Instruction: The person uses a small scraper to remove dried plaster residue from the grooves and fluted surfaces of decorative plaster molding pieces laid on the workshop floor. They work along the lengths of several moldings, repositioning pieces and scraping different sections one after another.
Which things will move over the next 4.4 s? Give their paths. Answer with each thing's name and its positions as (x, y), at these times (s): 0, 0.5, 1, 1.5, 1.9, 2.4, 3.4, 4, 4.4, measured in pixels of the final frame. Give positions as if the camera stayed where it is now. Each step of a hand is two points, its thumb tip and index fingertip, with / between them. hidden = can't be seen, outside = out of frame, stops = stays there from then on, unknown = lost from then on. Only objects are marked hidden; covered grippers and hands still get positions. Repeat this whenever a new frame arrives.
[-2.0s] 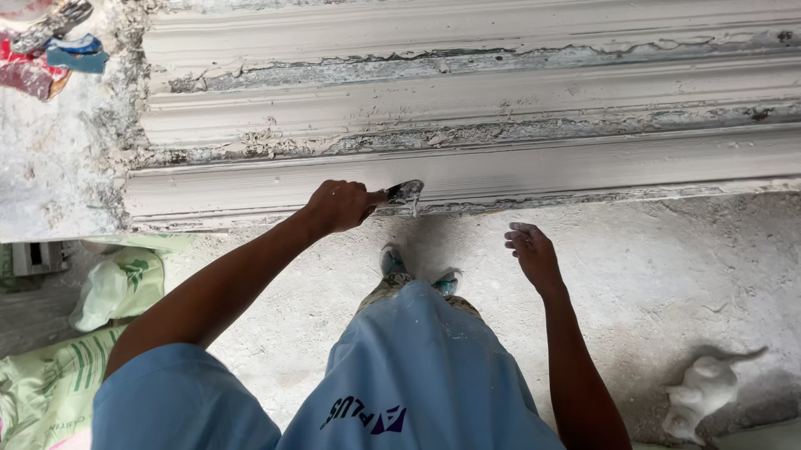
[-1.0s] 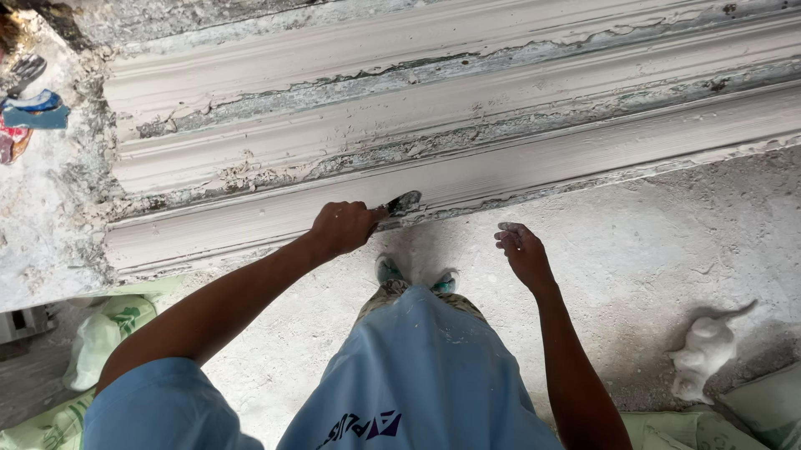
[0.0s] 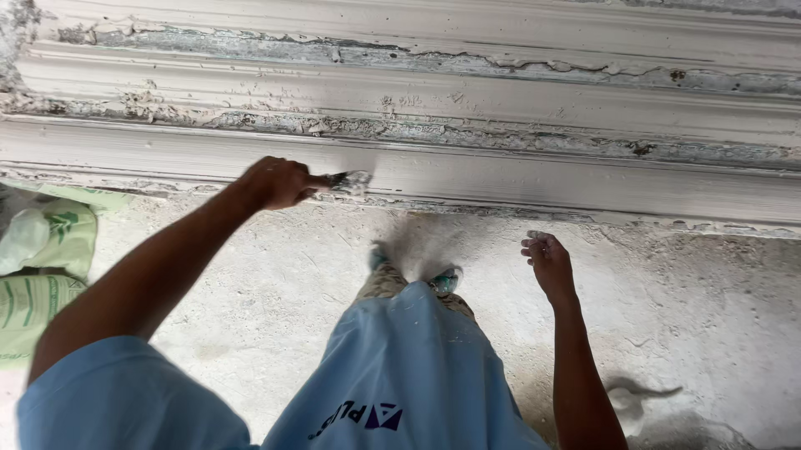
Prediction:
small metal scraper with dark handle: (340, 180) (393, 183) (418, 188) (434, 188) (510, 191) (522, 192) (556, 198) (561, 198) (621, 204)
left hand: (323, 194)/(341, 185) (368, 195)/(386, 186) (396, 197)/(412, 191) (412, 195)/(424, 193) (491, 195)/(494, 194) (502, 201)/(512, 198) (537, 204)/(542, 202) (540, 206)/(550, 196) (600, 210)/(609, 203)
right hand: (532, 241)/(528, 235) (527, 236)/(525, 229) (514, 244)/(513, 239) (532, 245)/(530, 239) (560, 237)/(557, 231) (649, 240)/(647, 231) (637, 232)/(676, 207) (641, 234)/(677, 211) (636, 232)/(666, 212)

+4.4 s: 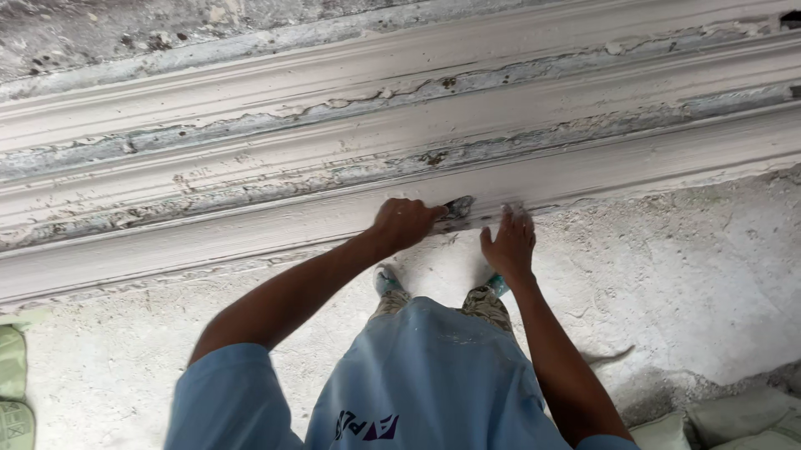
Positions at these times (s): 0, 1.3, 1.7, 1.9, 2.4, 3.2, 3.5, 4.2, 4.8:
small metal scraper with dark handle: (451, 209) (428, 212) (406, 218) (468, 207) (507, 199) (507, 196) (598, 179) (608, 179) (584, 184)
left hand: (431, 220)/(442, 209) (407, 231)/(411, 210) (389, 235)/(390, 215) (446, 223)/(455, 200) (487, 216)/(496, 193) (487, 212)/(492, 193) (581, 191)/(580, 174) (586, 196)/(593, 175) (571, 193)/(572, 176)
right hand: (484, 227)/(506, 201) (560, 210)/(577, 178) (564, 211)/(578, 179) (563, 212)/(578, 179) (565, 212)/(574, 181) (599, 204)/(610, 179) (659, 194)/(671, 169) (687, 191)/(711, 162) (683, 190)/(710, 161)

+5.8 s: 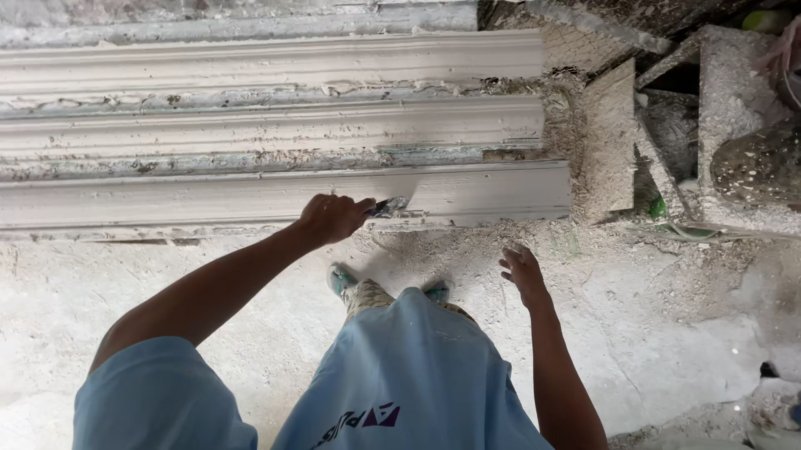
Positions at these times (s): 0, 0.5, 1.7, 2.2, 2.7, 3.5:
small metal scraper with dark handle: (382, 207) (420, 207) (497, 203) (532, 203) (554, 198) (429, 258)
left hand: (371, 217)/(372, 206) (407, 218)/(407, 207) (477, 216)/(482, 201) (505, 217)/(512, 200) (533, 211)/(541, 195) (417, 276)/(414, 258)
right hand: (503, 246)/(512, 240) (513, 250)/(515, 241) (538, 262)/(540, 252) (529, 250)/(527, 240) (532, 261)/(530, 251) (492, 268)/(489, 271)

